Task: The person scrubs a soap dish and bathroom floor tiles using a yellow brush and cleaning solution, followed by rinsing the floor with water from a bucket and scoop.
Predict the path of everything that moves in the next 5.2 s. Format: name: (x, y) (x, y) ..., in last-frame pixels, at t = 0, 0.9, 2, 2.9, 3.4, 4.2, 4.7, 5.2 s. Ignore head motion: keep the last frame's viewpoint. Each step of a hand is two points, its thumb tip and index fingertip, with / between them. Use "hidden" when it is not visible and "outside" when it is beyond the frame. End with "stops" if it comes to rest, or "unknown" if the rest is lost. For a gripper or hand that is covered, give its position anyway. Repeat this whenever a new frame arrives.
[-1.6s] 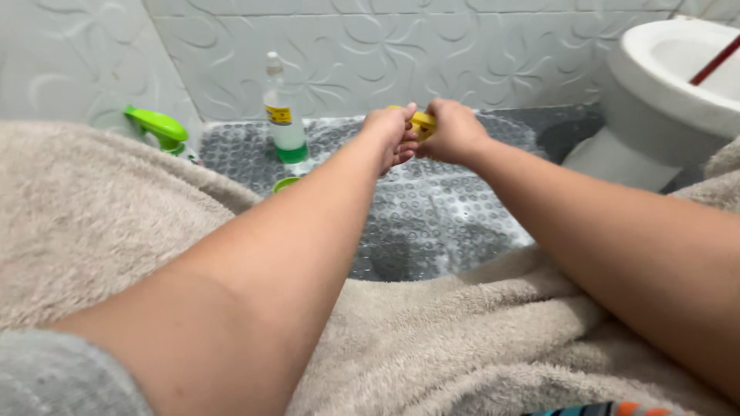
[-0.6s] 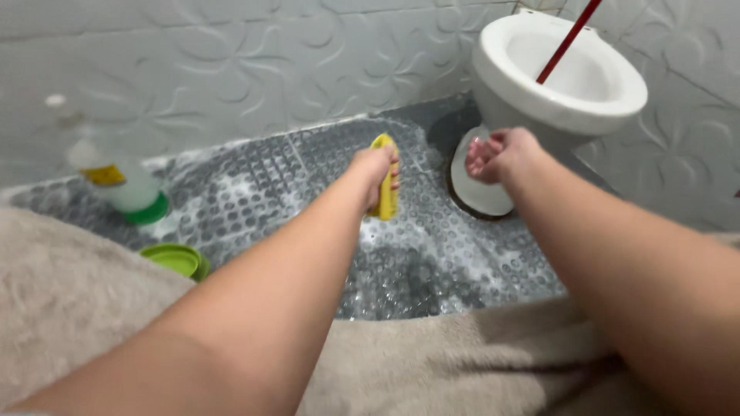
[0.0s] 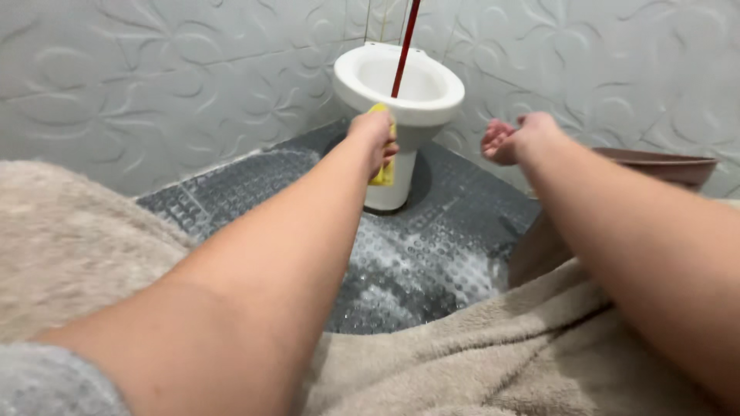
yellow scrub brush: (384, 146) (396, 169) (377, 175) (390, 201) (379, 193) (380, 176) (384, 176) (404, 183)
brown water scoop: (661, 169) (661, 169) (651, 147) (484, 82) (423, 100) (712, 181) (650, 85) (496, 90)
left hand: (390, 114)/(394, 122) (400, 146)/(404, 150) (376, 133)/(386, 156) (402, 152)/(403, 176) (396, 149)/(393, 168) (373, 134)/(381, 157) (394, 138)/(395, 154) (412, 140)/(415, 152)
right hand: (521, 123)/(505, 126) (639, 135)/(619, 147) (644, 132)/(635, 136) (425, 121)/(427, 119) (417, 141)/(433, 114) (603, 154)/(599, 152) (543, 100)/(541, 100) (432, 124)/(442, 113)

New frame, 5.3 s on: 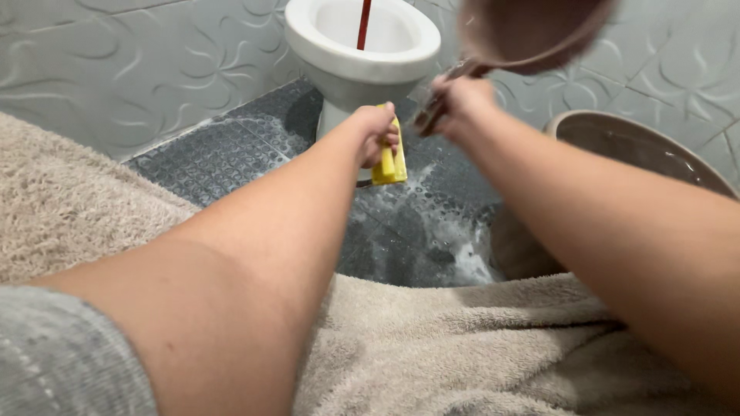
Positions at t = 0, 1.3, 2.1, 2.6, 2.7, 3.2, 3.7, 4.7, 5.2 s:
yellow scrub brush: (391, 150) (393, 157) (383, 164) (360, 155) (356, 151) (348, 101) (311, 76) (248, 215) (234, 220)
brown water scoop: (532, 31) (633, 72) (520, 47) (668, 85) (666, 90) (649, 145) (649, 145) hidden hidden
left hand: (392, 103)/(395, 120) (403, 122)/(406, 134) (403, 123)/(406, 135) (368, 112)/(364, 131) (361, 109)/(357, 126) (341, 38)/(346, 69) (242, 8)/(240, 33) (156, 173)/(148, 183) (146, 216)/(135, 222)
right hand: (444, 82)/(450, 77) (466, 117)/(473, 110) (406, 108)/(426, 89) (559, 40)/(549, 46) (568, 56)/(556, 67) (344, 90)/(349, 81) (310, 60)/(311, 58) (241, 221)/(243, 198) (240, 234)/(237, 216)

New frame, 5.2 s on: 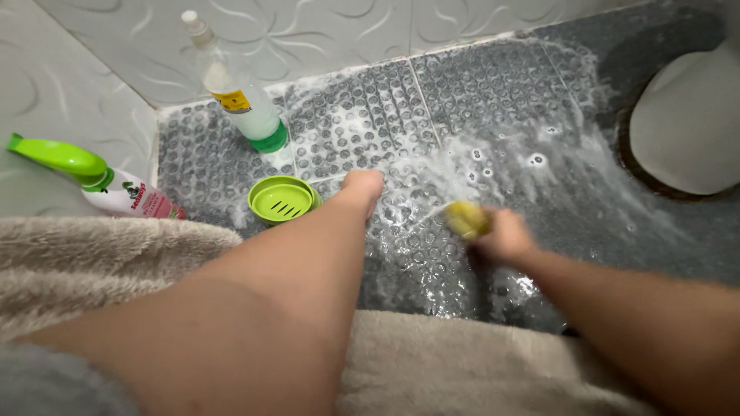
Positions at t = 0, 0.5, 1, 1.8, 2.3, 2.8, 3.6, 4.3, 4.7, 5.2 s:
yellow scrub brush: (469, 222) (420, 250) (405, 259) (497, 211) (470, 193) (415, 231) (461, 181) (444, 176) (432, 188) (449, 163)
left hand: (388, 192)/(377, 193) (406, 191)/(394, 189) (400, 192)/(388, 189) (373, 202)/(361, 198) (372, 206)/(355, 197) (374, 278)/(358, 229) (368, 280)/(353, 229) (383, 266)/(366, 215) (384, 269)/(373, 208) (383, 268)/(375, 207)
right hand: (473, 242)/(474, 216) (431, 264)/(421, 239) (423, 274)/(409, 249) (482, 211)/(505, 196) (458, 195)/(480, 194) (431, 245)/(428, 225) (452, 188)/(478, 198) (441, 195)/(460, 171) (435, 205)/(442, 186) (444, 177)/(460, 164)

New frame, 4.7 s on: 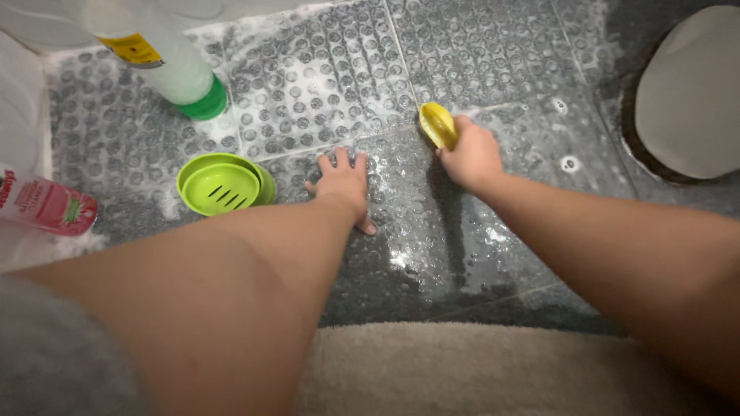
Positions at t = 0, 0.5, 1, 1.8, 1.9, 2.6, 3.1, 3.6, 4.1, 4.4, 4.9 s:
yellow scrub brush: (439, 127) (465, 91) (499, 105) (514, 115) (450, 134) (410, 170) (489, 142) (503, 144) (559, 147) (504, 141) (570, 142)
right hand: (442, 151)/(452, 125) (456, 112)/(478, 94) (485, 121)/(506, 108) (499, 128)/(518, 132) (448, 152)/(461, 149) (416, 193)/(430, 179) (479, 166)/(498, 161) (495, 168)/(517, 154) (548, 168)/(575, 158) (501, 161)/(512, 149) (555, 158)/(583, 151)

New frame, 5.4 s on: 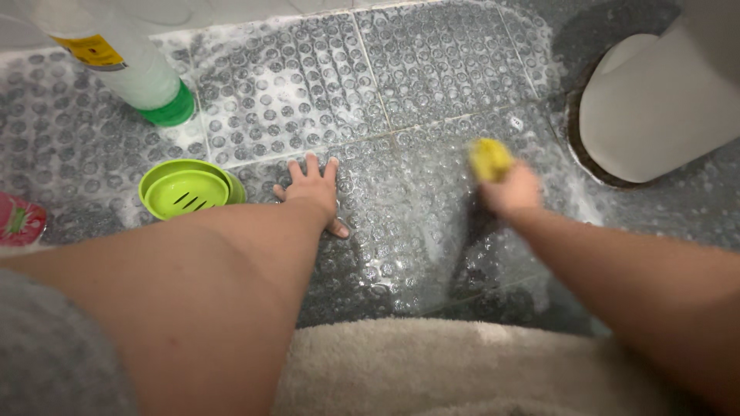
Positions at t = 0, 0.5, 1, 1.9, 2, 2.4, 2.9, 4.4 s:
yellow scrub brush: (491, 163) (456, 142) (511, 146) (381, 167) (392, 146) (308, 208) (275, 239) (406, 148)
green soap dish: (190, 191) (190, 191) (190, 191) (190, 191) (190, 191) (157, 200) (211, 125) (247, 52)
clear bottle of green dish soap: (114, 53) (114, 53) (114, 53) (114, 53) (114, 53) (114, 53) (114, 53) (247, 78)
left hand: (345, 239)/(333, 160) (345, 239)/(335, 159) (343, 240)/(333, 159) (320, 167)/(313, 147) (302, 148)/(300, 135) (240, 174)/(148, 155) (234, 147)/(249, 132) (234, 23)/(253, 28)
right hand: (482, 180)/(505, 176) (452, 165)/(470, 141) (502, 167)/(518, 164) (393, 188)/(400, 175) (399, 162)/(407, 143) (334, 209)/(332, 216) (308, 247)/(294, 234) (410, 166)/(426, 152)

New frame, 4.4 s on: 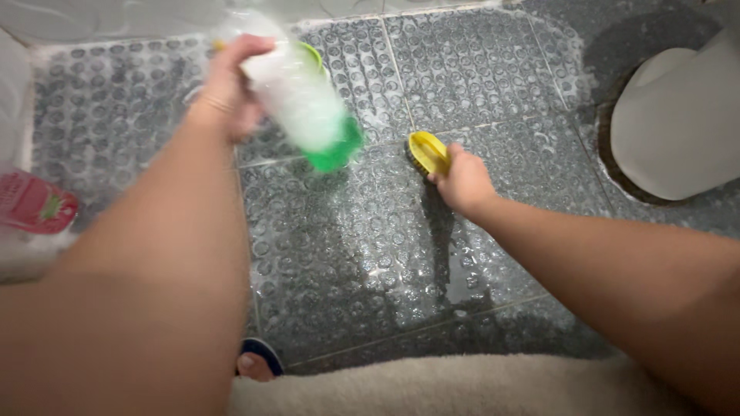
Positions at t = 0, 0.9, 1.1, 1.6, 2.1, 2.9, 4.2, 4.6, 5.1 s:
yellow scrub brush: (429, 156) (447, 153) (446, 151) (392, 184) (439, 204) (418, 133) (359, 243) (345, 261) (318, 239)
clear bottle of green dish soap: (287, 87) (315, 163) (313, 167) (299, 85) (261, 61) (206, 67) stops
left hand: (274, 35)/(288, 38) (337, 168)/(305, 134) (333, 172)/(298, 141) (317, 71)/(303, 44) (278, 54)/(213, 15) (349, 207)/(269, 167) (285, 169)/(257, 161) (262, 167)/(237, 158) (271, 166)/(247, 157)
right hand: (432, 173)/(449, 160) (448, 171)/(467, 160) (448, 172)/(468, 159) (404, 205)/(408, 193) (444, 225)/(454, 200) (415, 157)/(435, 144) (383, 255)/(365, 228) (371, 270)/(347, 245) (340, 250)/(321, 229)

